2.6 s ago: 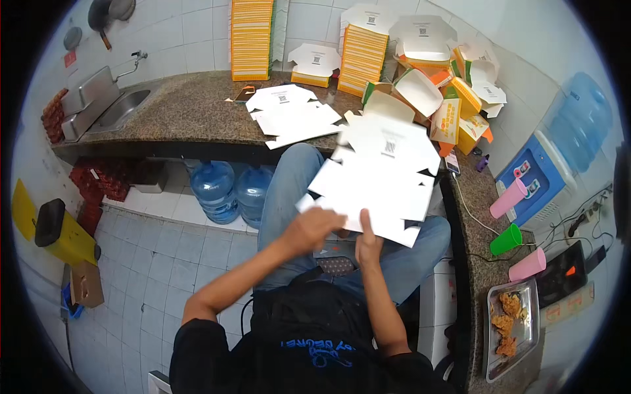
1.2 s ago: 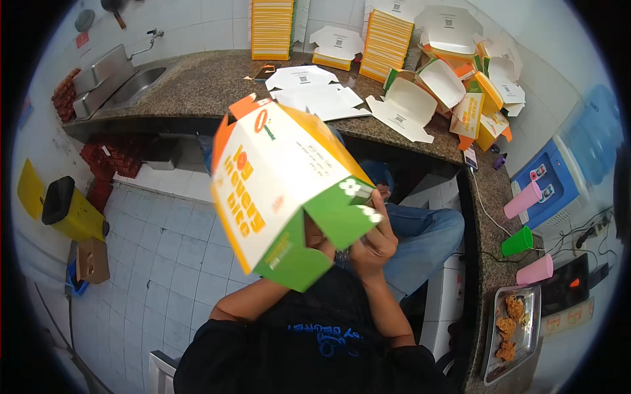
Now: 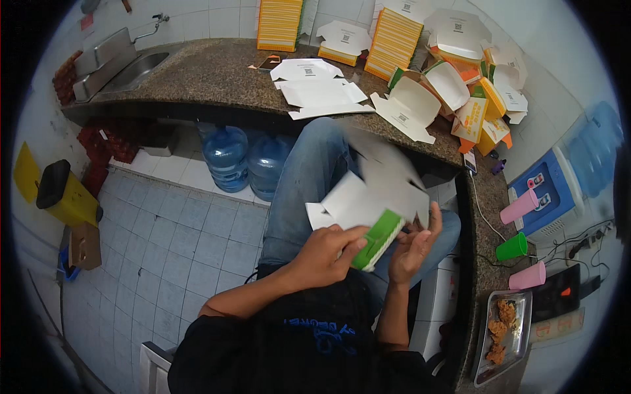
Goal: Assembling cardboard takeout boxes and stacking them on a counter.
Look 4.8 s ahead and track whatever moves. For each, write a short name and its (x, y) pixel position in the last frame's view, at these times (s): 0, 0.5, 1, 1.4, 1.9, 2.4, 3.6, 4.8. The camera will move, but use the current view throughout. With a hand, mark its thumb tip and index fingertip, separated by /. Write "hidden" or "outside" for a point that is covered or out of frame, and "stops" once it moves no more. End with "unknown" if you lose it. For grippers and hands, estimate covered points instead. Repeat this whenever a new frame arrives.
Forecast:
yellow, green and orange cardboard takeout box: (370, 202) (365, 246) (381, 238) (364, 236) (355, 266) (360, 264) (358, 192) (497, 66)
left hand: (359, 241)/(367, 233) (349, 247)/(360, 215) (342, 241)/(347, 192) (334, 251)/(347, 233) (355, 265)/(360, 270) (364, 261)/(369, 261) (359, 235)/(372, 231) (331, 188)/(330, 153)
right hand: (422, 227)/(410, 207) (367, 253)/(371, 232) (393, 272)/(415, 230) (398, 242)/(432, 207) (372, 277)/(367, 256) (385, 248)/(381, 230) (360, 229)/(381, 224) (505, 126)/(502, 113)

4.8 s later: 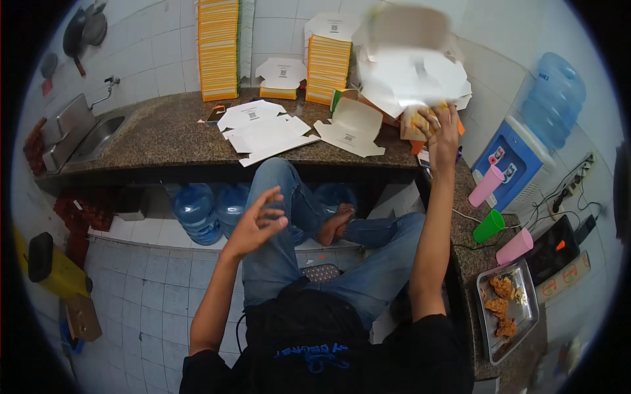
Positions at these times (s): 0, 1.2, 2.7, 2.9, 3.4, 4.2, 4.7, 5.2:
yellow, green and orange cardboard takeout box: (412, 64) (430, 46) stops
yellow, green and orange cardboard takeout box: (263, 131) (260, 126) (253, 234) (218, 250) (227, 243) (312, 283) (314, 268) (306, 274)
left hand: (287, 224)/(280, 191) (258, 148)/(257, 143) (282, 243)/(282, 236) (288, 247)/(297, 241) (289, 252)/(303, 257) (304, 281)/(305, 253) (295, 285)/(286, 236) (307, 285)/(309, 259)
right hand: (441, 117)/(437, 105) (319, 279)/(314, 263) (307, 289)/(306, 265) (307, 260)/(309, 236) (303, 261)/(304, 242) (320, 286)/(316, 269) (329, 296)/(346, 257) (340, 260)/(344, 235)

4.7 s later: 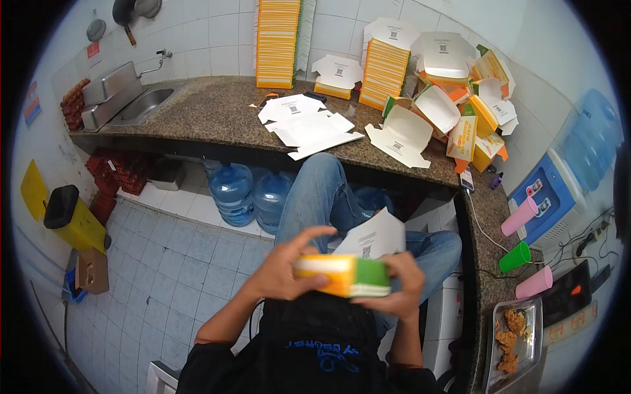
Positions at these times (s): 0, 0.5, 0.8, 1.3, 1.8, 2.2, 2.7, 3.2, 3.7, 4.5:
yellow, green and orange cardboard takeout box: (353, 266) (341, 271) (346, 277) (353, 274) (360, 276) (351, 246) (324, 212) (314, 222) (361, 280) (423, 156)
left hand: (327, 280)/(328, 230) (336, 282)/(344, 257) (348, 298)/(350, 285) (361, 280)/(360, 287) (364, 277)/(367, 277) (353, 255)/(357, 253) (336, 253)/(350, 242) (349, 256)/(360, 248) (320, 270)/(342, 213) (326, 232)/(336, 202)
right hand: (357, 296)/(382, 262) (374, 263)/(384, 239) (376, 271)/(379, 261) (383, 278)/(384, 263) (380, 273)/(375, 266) (379, 281)/(384, 274) (348, 268)/(357, 257) (351, 262)/(360, 256) (401, 272)/(415, 231) (461, 168)/(465, 152)

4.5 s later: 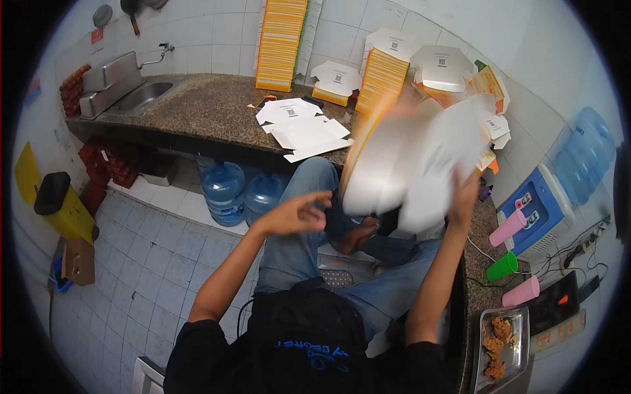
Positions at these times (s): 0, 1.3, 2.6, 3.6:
yellow, green and orange cardboard takeout box: (414, 163) (480, 197) stops
yellow, green and orange cardboard takeout box: (301, 128) (295, 123) (326, 223) (276, 197)
left hand: (316, 234)/(326, 205) (308, 156)/(300, 147) (336, 232)/(340, 224) (302, 224)/(315, 221)
right hand: (450, 176)/(454, 160) (341, 262)/(339, 255) (338, 261)/(343, 241) (318, 262)/(323, 246)

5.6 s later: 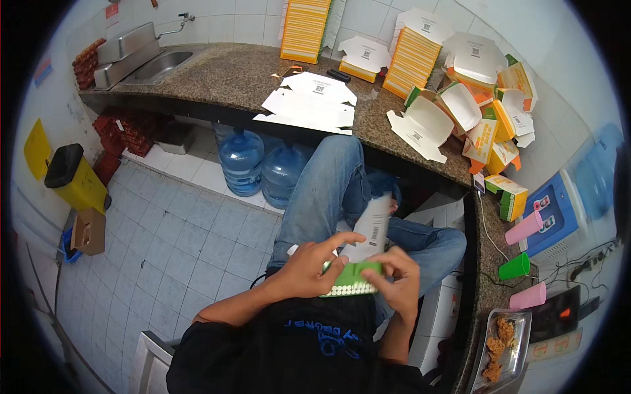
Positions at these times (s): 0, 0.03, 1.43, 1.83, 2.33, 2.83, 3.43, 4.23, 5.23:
yellow, green and orange cardboard takeout box: (355, 261) (358, 258) (360, 276) (372, 269) (369, 270) (368, 211) (349, 211) (364, 215) (338, 248)
left hand: (343, 261)/(354, 233) (344, 260)/(357, 232) (368, 292)/(369, 298) (378, 267)/(371, 283) (376, 275)/(371, 278) (374, 244)/(378, 235) (376, 248)/(382, 242) (376, 260)/(386, 257) (271, 262)/(315, 231)
right hand: (363, 277)/(365, 263) (370, 267)/(375, 256) (384, 302)/(381, 277) (407, 269)/(412, 259) (401, 265)/(396, 259) (354, 278)/(370, 285) (370, 258)/(384, 248) (376, 256)/(399, 245) (381, 252)/(379, 238)

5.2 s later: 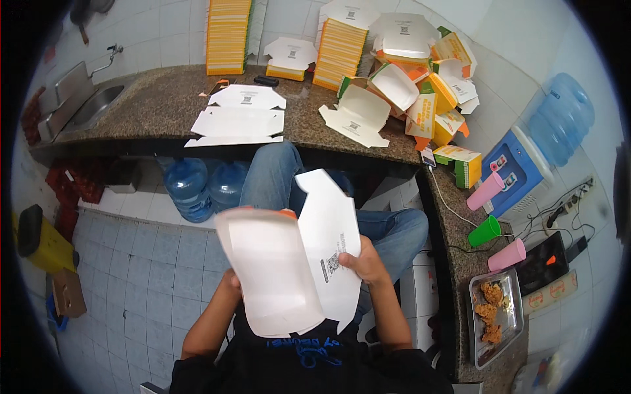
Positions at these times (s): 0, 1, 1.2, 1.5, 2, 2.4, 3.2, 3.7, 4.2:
yellow, green and orange cardboard takeout box: (291, 261) (407, 36) stops
yellow, green and orange cardboard takeout box: (240, 115) (236, 115) (241, 110) (246, 103) (264, 99) (319, 141) (271, 199) (214, 219) (218, 208)
left hand: (232, 289)/(266, 248) (253, 146)/(254, 123) (255, 147)/(257, 136) (262, 113)/(254, 111) (274, 96)/(271, 95) (315, 186)/(323, 182) (266, 230)/(260, 212) (278, 235)/(279, 224) (292, 239)/(304, 237)
right hand: (338, 254)/(333, 240) (303, 260)/(298, 255) (304, 264)/(301, 258) (303, 267)/(301, 261) (306, 265)/(303, 258) (333, 237)/(343, 208) (304, 250)/(305, 223) (300, 254)/(297, 235) (295, 252)/(300, 231)

